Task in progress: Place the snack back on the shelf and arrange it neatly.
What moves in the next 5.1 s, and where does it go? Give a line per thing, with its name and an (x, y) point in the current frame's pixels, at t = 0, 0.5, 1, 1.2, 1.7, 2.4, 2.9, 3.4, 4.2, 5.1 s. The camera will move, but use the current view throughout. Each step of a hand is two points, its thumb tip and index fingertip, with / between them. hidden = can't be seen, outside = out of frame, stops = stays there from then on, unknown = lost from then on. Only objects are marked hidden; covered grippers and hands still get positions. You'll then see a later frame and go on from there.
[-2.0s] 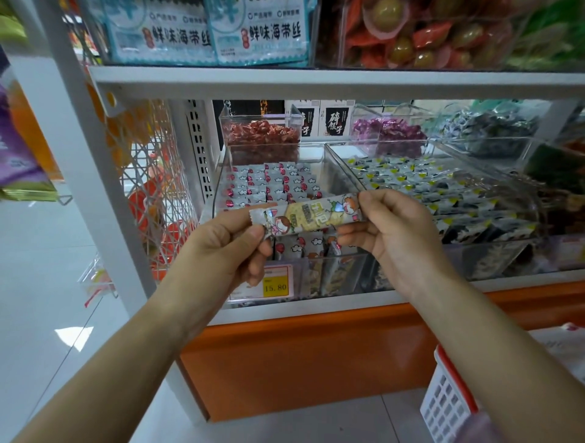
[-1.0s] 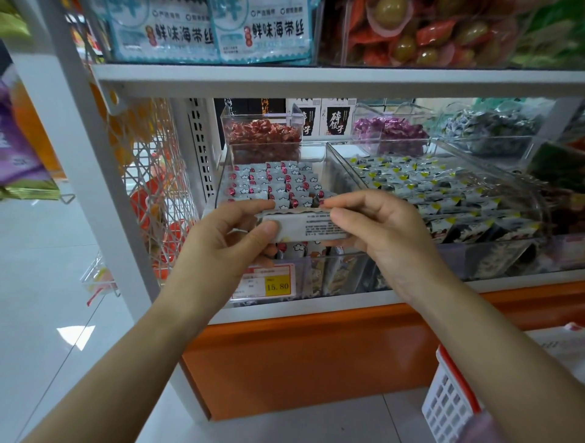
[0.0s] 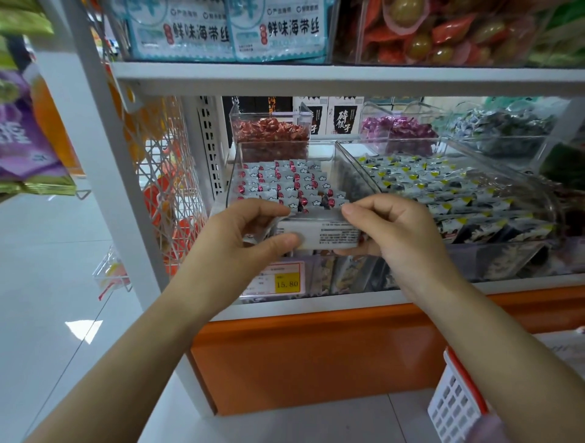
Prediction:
small white and yellow snack bar: (315, 232) (319, 236) (305, 212) (309, 219) (278, 239) (269, 248) (269, 248) hidden hidden hidden
small white and yellow snack bar: hidden hidden hidden hidden hidden (269, 229) (292, 194) (300, 211) (308, 214) (316, 220)
left hand: (299, 237)/(295, 207) (280, 217)/(293, 205) (256, 198)/(267, 210) (261, 233)/(261, 210) (267, 259)/(260, 211) (269, 263)/(261, 210) (261, 222)/(253, 187) (259, 211)/(267, 207) (272, 229)/(279, 207) (272, 228)/(295, 201)
right hand: (342, 206)/(336, 217) (349, 226)/(336, 230) (326, 209)/(327, 184) (327, 206)/(334, 191) (267, 228)/(276, 197) (262, 221)/(266, 217) (332, 162)/(326, 170) (340, 219)/(335, 206) (352, 205)/(354, 207) (345, 208)/(337, 203)

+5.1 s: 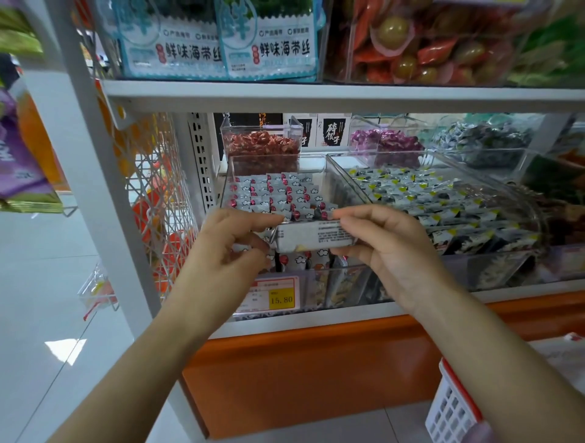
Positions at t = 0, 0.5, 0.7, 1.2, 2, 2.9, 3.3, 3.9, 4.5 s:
small white and yellow snack bar: (311, 236) (315, 243) (309, 245) (303, 214) (275, 224) (263, 247) (263, 247) hidden hidden
small white and yellow snack bar: hidden hidden hidden hidden hidden (263, 220) (262, 219) (302, 218) (310, 216)
left hand: (266, 243)/(289, 217) (289, 237)/(293, 229) (276, 227)/(285, 238) (242, 205)/(260, 206) (256, 264)/(260, 252) (244, 255)/(239, 223) (238, 246)/(238, 217) (261, 226)/(264, 216) (269, 239)/(274, 209)
right hand: (338, 222)/(331, 217) (331, 214)/(326, 222) (326, 216)/(320, 223) (337, 198)/(333, 198) (259, 206)/(274, 182) (263, 208)/(253, 209) (254, 195)/(261, 195) (346, 208)/(339, 203) (350, 224)/(343, 207)

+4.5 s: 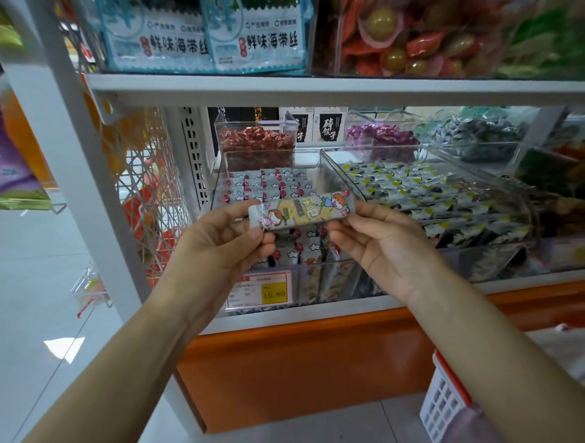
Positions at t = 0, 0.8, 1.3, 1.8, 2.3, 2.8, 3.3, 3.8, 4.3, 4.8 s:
small white and yellow snack bar: (302, 211) (296, 224) (298, 231) (304, 248) (289, 253) (299, 253) (283, 221) (311, 205) (259, 206) (254, 234)
left hand: (259, 233)/(265, 204) (261, 234)/(264, 203) (271, 232)/(272, 205) (277, 235)/(276, 236) (261, 231)/(258, 248) (276, 247)/(277, 226) (253, 212)/(262, 210) (271, 248)/(263, 221) (255, 254)/(239, 209) (251, 254)/(228, 200)
right hand: (341, 218)/(335, 202) (338, 203)/(338, 216) (327, 217)/(319, 207) (321, 219)/(324, 232) (314, 224)/(314, 239) (323, 231)/(322, 242) (308, 236)/(305, 202) (328, 192)/(333, 195) (238, 192)/(257, 179) (247, 222)/(257, 237)

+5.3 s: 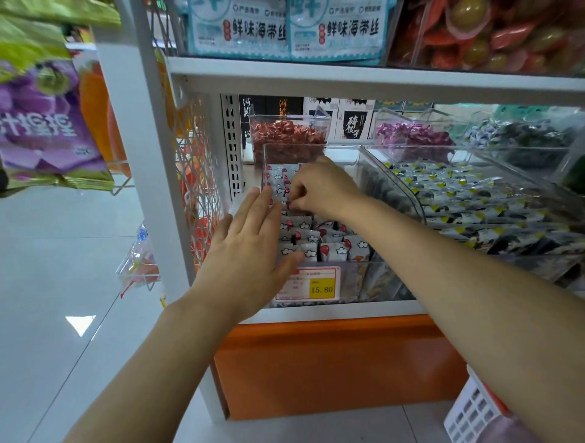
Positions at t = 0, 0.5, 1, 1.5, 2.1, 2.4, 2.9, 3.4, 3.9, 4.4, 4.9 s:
small white and yellow snack bar: (294, 208) (348, 194) (355, 203) (356, 206) (365, 217) (360, 221) (371, 239) (360, 248) (368, 242) (359, 204) (318, 188)
left hand: (305, 245)/(280, 186) (303, 209)/(296, 172) (305, 205)/(311, 204) (318, 226)/(320, 205) (324, 233)/(338, 205) (335, 222)/(336, 195) (346, 233)/(348, 222) (333, 228)/(328, 244) (346, 243)/(345, 222) (326, 205)/(306, 181) (337, 246)/(308, 207)
right hand: (287, 201)/(290, 201) (393, 172)/(389, 174) (399, 216)/(392, 197) (400, 216)/(404, 192) (398, 212)/(391, 195) (390, 217)/(382, 199) (393, 210)/(391, 224) (382, 218)/(378, 228) (400, 222)/(389, 234) (388, 203)/(380, 197) (310, 173)/(321, 165)

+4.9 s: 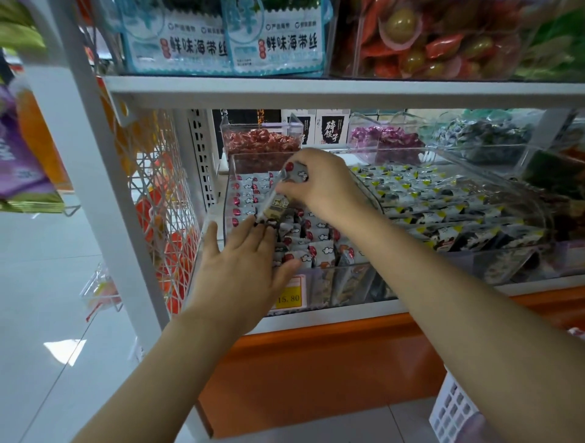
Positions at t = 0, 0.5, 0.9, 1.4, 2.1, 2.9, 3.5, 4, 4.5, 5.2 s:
small white and yellow snack bar: hidden hidden (264, 204) (323, 193) (355, 227) (353, 231) (352, 241) (332, 252) (340, 239) (340, 193)
left hand: (298, 255)/(273, 216) (286, 252)/(253, 207) (284, 249)/(252, 208) (282, 219)/(266, 177) (300, 222)/(316, 235) (310, 234)/(321, 216) (316, 233)/(326, 223) (303, 224)/(312, 242) (316, 238)/(323, 212) (281, 219)/(271, 190)
right hand: (272, 183)/(283, 174) (269, 198)/(258, 203) (258, 200)/(260, 201) (364, 169)/(361, 173) (397, 224)/(399, 223) (389, 221)/(379, 214) (374, 215)/(376, 232) (355, 226)/(357, 238) (368, 221)/(363, 236) (356, 188)/(373, 178)

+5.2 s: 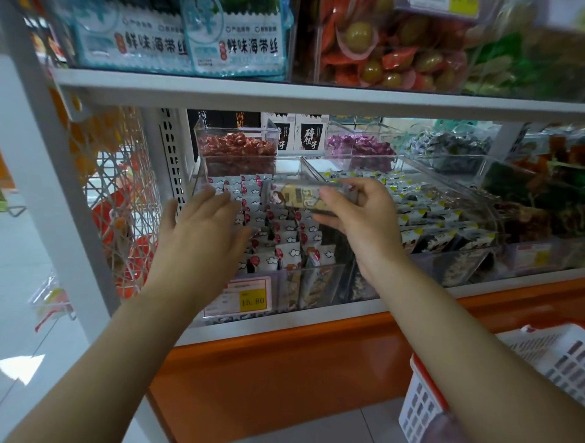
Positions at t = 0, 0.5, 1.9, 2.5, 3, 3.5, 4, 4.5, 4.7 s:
small white and yellow snack bar: (306, 195) (259, 188) hidden hidden hidden hidden hidden hidden hidden
small white and yellow snack bar: hidden hidden (235, 197) (234, 193) (269, 179) (292, 220) (298, 225) (296, 233) (296, 239)
left hand: (247, 221)/(238, 192) (253, 235)/(242, 209) (232, 231)/(215, 203) (233, 231)/(217, 206) (218, 208)/(216, 186) (241, 216)/(257, 227) (256, 231)/(258, 210) (266, 230)/(265, 207) (275, 237)/(276, 215)
right hand: (321, 191)/(337, 182) (255, 172)/(275, 160) (232, 193)/(229, 195) (230, 182)/(232, 182) (297, 156)/(298, 158) (336, 213)/(332, 211) (339, 218)/(338, 228) (325, 226)/(330, 210) (320, 224)/(315, 221)

